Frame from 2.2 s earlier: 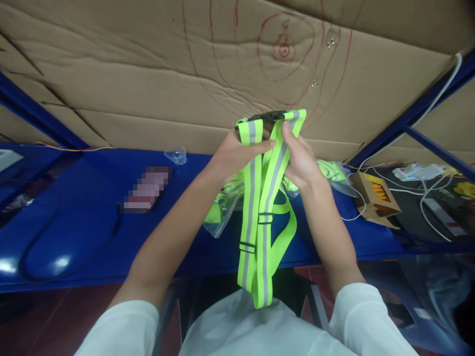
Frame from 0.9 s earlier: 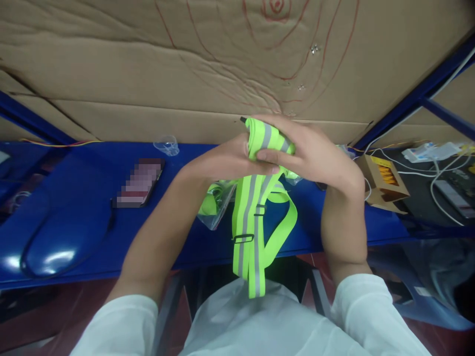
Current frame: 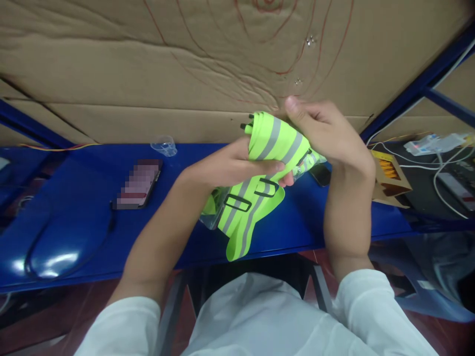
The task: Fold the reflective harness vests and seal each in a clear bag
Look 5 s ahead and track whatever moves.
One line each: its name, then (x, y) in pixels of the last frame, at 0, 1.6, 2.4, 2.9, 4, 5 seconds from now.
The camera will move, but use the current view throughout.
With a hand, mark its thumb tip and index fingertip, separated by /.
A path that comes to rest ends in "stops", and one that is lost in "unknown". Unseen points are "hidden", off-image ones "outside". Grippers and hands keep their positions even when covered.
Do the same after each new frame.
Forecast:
neon yellow reflective harness vest: (266, 166) (264, 151) (282, 128) (300, 110) (314, 104) (285, 114)
left hand: (294, 170)/(290, 177) (275, 166)/(269, 153) (285, 178)/(288, 154) (251, 147)/(253, 137) (263, 151)/(251, 144) (284, 171)/(284, 159)
right hand: (285, 103)/(273, 135) (269, 127)/(256, 137) (275, 112)/(282, 95) (305, 101)/(316, 55) (320, 87)/(340, 54) (282, 106)/(281, 60)

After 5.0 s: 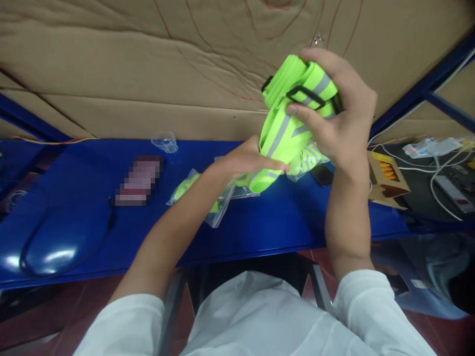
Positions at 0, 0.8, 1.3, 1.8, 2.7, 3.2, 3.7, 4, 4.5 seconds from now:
neon yellow reflective harness vest: (293, 114) (260, 124) (282, 103) (315, 89) (258, 92) (250, 102) (260, 108) (160, 53) (199, 63)
clear zip bag: hidden hidden hidden hidden (344, 168) (344, 168) (344, 168) (344, 169) (385, 136)
left hand: (289, 171)/(288, 158) (276, 157)/(273, 146) (276, 157)/(269, 149) (252, 112)/(234, 78) (265, 86)/(274, 81) (228, 77)/(245, 70) (264, 100)/(254, 87) (124, 7)/outside (196, 46)/(196, 33)
right hand: (292, 106)/(295, 59) (266, 112)/(258, 96) (274, 111)/(288, 77) (329, 60)/(293, 85) (272, 93)/(268, 81) (258, 102)/(258, 88) (306, 92)/(272, 93) (346, 176)/(343, 170) (417, 129)/(437, 110)

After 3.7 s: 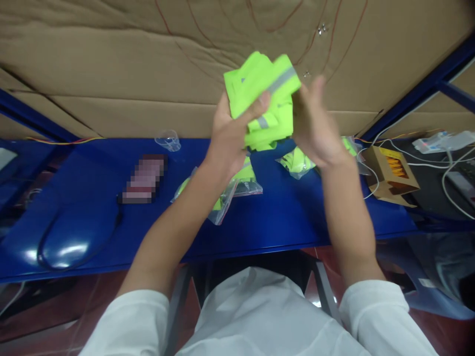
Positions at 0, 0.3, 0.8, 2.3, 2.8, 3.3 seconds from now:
neon yellow reflective harness vest: (261, 101) (157, 45) (197, 54) (263, 177) (270, 193) (264, 196)
clear zip bag: (350, 164) (350, 164) (395, 129) (283, 152) (277, 150) (281, 158)
left hand: (266, 92)/(255, 79) outside (193, 35)/(192, 21) (272, 183)/(267, 163) (275, 205)/(271, 171) (273, 203)/(269, 177)
right hand: (310, 82)/(274, 86) (352, 172)/(349, 165) (431, 120)/(454, 99) (268, 172)/(268, 171) (278, 173)/(275, 176) (278, 174)/(279, 176)

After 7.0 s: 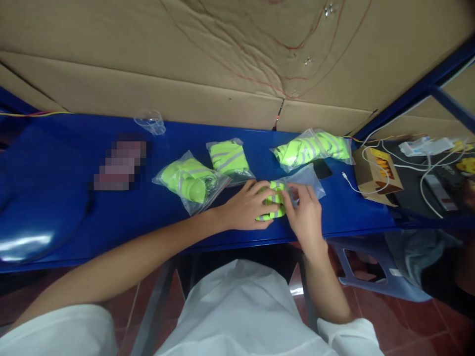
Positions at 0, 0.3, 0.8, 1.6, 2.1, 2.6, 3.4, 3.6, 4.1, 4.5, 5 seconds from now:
neon yellow reflective harness vest: (273, 201) (275, 205) (273, 209) (268, 210) (270, 201) (273, 188) (257, 184) (251, 185) (251, 172) (255, 174) (245, 168)
clear zip bag: (304, 184) (307, 181) (307, 179) (292, 169) (281, 162) (257, 157) (220, 148) (219, 147) (200, 137) (212, 143) (220, 145)
left hand: (271, 218)/(277, 209) (275, 224)/(278, 216) (276, 222)/(276, 200) (265, 194)/(269, 189) (255, 191)/(265, 186) (264, 183)/(252, 176) (252, 176)/(265, 177) (237, 164)/(263, 176) (235, 168)/(256, 167) (251, 181)/(264, 167) (257, 187)/(264, 176)
right hand: (284, 194)/(287, 188) (287, 188)/(283, 188) (280, 201)/(281, 191) (279, 202)/(270, 199) (259, 223)/(271, 205) (263, 206)/(277, 197) (255, 206)/(270, 191) (251, 206)/(269, 200) (257, 192)/(277, 177) (262, 190)/(280, 179) (257, 185)/(266, 171)

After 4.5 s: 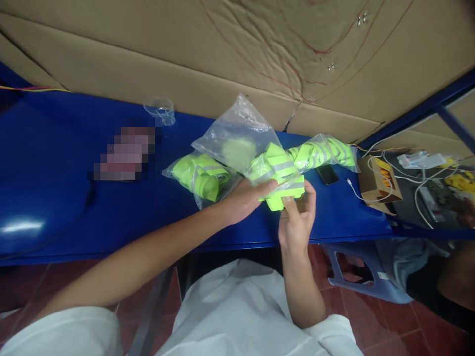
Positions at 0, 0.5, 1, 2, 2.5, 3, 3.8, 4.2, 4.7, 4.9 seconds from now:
neon yellow reflective harness vest: (277, 176) (266, 168) (272, 174) (274, 171) (291, 193) (273, 201) (260, 221) stops
clear zip bag: (239, 140) (244, 143) (269, 159) (272, 163) (296, 190) (271, 198) (263, 217) stops
left hand: (278, 183)/(286, 169) (280, 189)/(283, 178) (268, 168)/(289, 178) (270, 172)/(289, 200) (293, 214)/(287, 166) (277, 181)/(277, 179) (279, 207)/(277, 196) (274, 196)/(274, 192) (277, 202)/(276, 210) (276, 195)/(274, 198)
right hand: (283, 192)/(299, 183) (278, 187)/(287, 174) (272, 198)/(291, 177) (272, 179)/(282, 179) (304, 165)/(301, 169) (286, 173)/(280, 168) (282, 193)/(285, 199) (278, 185)/(279, 194) (278, 184)/(278, 194) (278, 180)/(274, 185)

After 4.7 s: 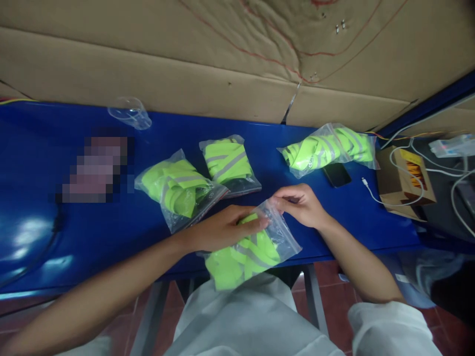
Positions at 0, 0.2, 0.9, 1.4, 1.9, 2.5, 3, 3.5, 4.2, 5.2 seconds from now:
neon yellow reflective harness vest: (243, 253) (242, 250) (238, 228) (241, 223) (241, 227) (242, 236) (247, 240) (254, 239) (257, 256) (254, 161)
clear zip bag: (251, 247) (248, 244) (236, 222) (239, 218) (240, 222) (240, 231) (244, 236) (251, 234) (257, 251) (252, 162)
left hand: (268, 223)/(270, 227) (266, 215)/(267, 213) (245, 181)/(249, 191) (235, 174)/(242, 184) (247, 187)/(246, 191) (252, 195)/(248, 200) (259, 203)/(253, 195) (264, 214)/(253, 180) (269, 231)/(261, 186) (254, 136)/(226, 92)
right hand: (268, 201)/(271, 209) (270, 194)/(266, 198) (276, 207)/(277, 206) (277, 199)/(280, 201) (273, 200)/(278, 202) (268, 204)/(272, 204) (267, 205)/(270, 207) (264, 200)/(264, 199) (262, 204)/(265, 207) (299, 169)/(291, 170)

